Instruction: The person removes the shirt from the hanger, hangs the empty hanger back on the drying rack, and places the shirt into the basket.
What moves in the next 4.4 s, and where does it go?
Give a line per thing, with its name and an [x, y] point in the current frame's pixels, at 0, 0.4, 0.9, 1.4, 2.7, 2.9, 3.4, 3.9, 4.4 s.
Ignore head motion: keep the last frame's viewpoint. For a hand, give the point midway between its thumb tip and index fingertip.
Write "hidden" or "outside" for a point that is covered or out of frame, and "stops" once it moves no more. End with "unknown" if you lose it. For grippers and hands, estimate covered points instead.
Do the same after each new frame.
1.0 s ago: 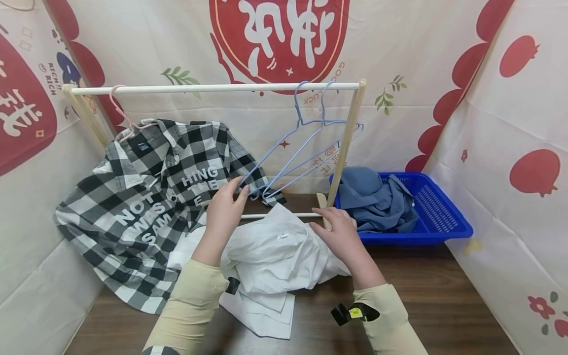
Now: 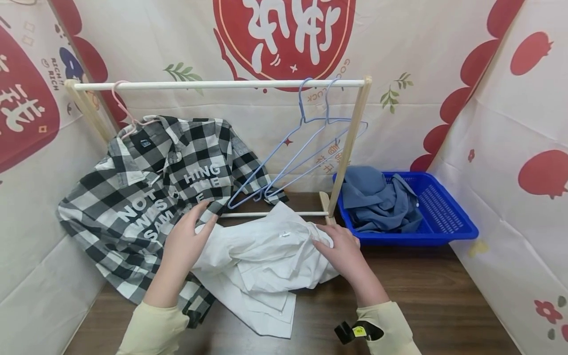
white shirt: [266, 258] [266, 258] [266, 258] [266, 258] [268, 257] [271, 256] [270, 263] [274, 261] [284, 260]
left hand: [221, 207] [207, 225] [194, 238] [191, 242] [187, 247] [189, 247] [205, 244] [229, 239] [236, 238]
right hand: [324, 234] [311, 238] [263, 249] [225, 259] [220, 263] [227, 254] [255, 229] [296, 221] [330, 225]

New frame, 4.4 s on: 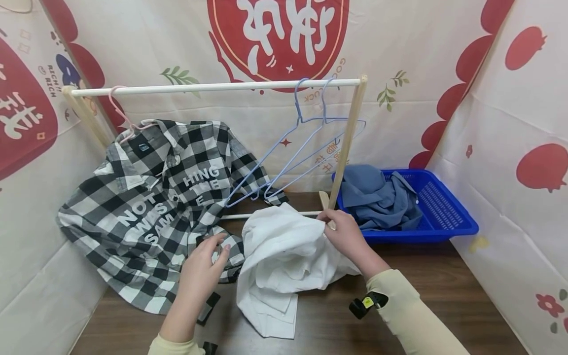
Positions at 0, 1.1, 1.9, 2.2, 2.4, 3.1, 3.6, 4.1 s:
left hand: [236, 240] [239, 242] [238, 242] [239, 242] [239, 242] [254, 248] [260, 248] [260, 247]
right hand: [329, 224] [336, 252] [322, 247] [299, 257] [287, 263] [286, 269] unknown

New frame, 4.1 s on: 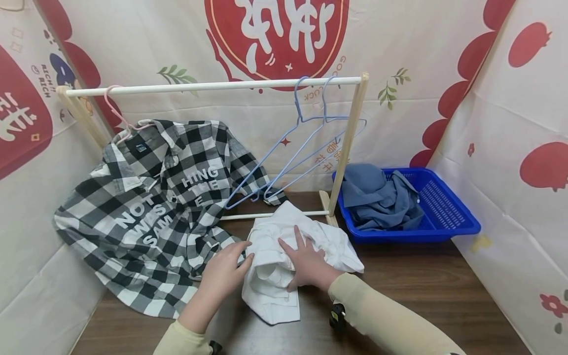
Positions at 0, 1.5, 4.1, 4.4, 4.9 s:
white shirt: [289, 258] [299, 260] hidden [426, 153] [407, 166]
left hand: [260, 248] [265, 246] [308, 228] [293, 233] [276, 236]
right hand: [291, 264] [309, 256] unknown

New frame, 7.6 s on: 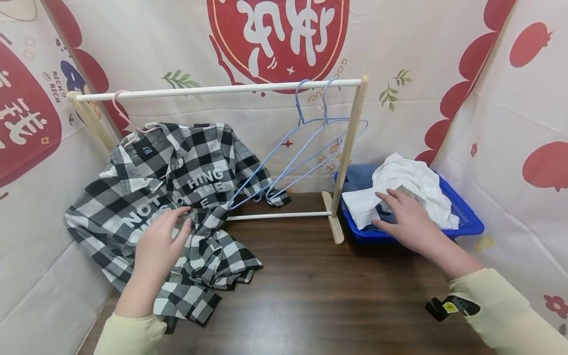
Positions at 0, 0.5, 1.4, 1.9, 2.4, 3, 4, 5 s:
black and white plaid shirt: [164, 205] [164, 205] [168, 208] [170, 209] [176, 210] [188, 208] [206, 205] [212, 223]
pink hanger: [138, 132] [138, 132] [138, 132] [139, 134] [142, 134] [166, 132] [191, 139] [197, 182]
left hand: [197, 213] [146, 197] [111, 187] [105, 188] [105, 193] [124, 184] [149, 196] [163, 237]
right hand: [383, 207] [353, 208] [314, 225] [307, 230] [304, 227] unknown

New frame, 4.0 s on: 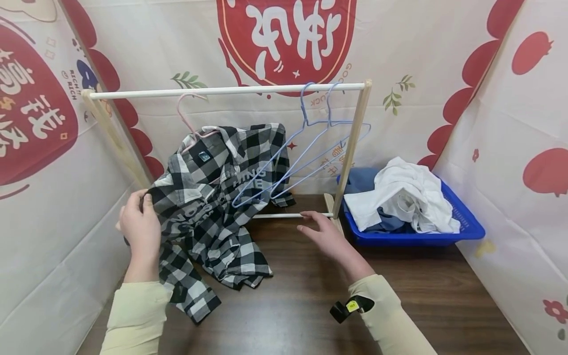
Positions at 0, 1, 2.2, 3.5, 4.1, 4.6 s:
black and white plaid shirt: [211, 202] [216, 220] [217, 246] [246, 250] [254, 252] [254, 254]
pink hanger: [199, 138] [204, 179] [226, 215] [269, 233] [279, 237] [285, 236]
left hand: [157, 192] [169, 231] [184, 258] [214, 254] [223, 251] [228, 250]
right hand: [309, 220] [300, 230] [303, 239] [327, 231] [335, 238] [323, 240]

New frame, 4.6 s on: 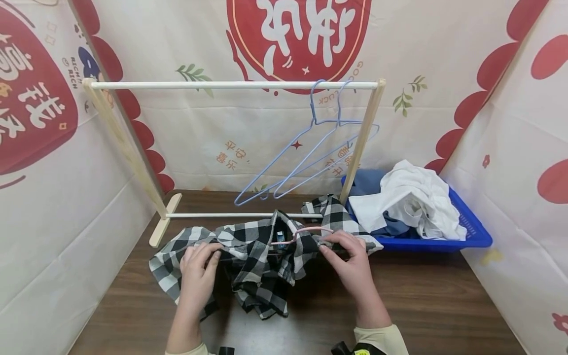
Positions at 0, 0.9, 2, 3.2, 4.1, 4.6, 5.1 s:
black and white plaid shirt: [257, 255] [262, 258] [269, 262] [264, 262] [262, 263] [263, 262] [264, 255]
pink hanger: [291, 240] [294, 248] [292, 250] [278, 252] [271, 259] [275, 251] [274, 227]
right hand: [329, 244] [310, 250] [298, 253] [301, 253] [297, 259] [301, 251] [315, 232]

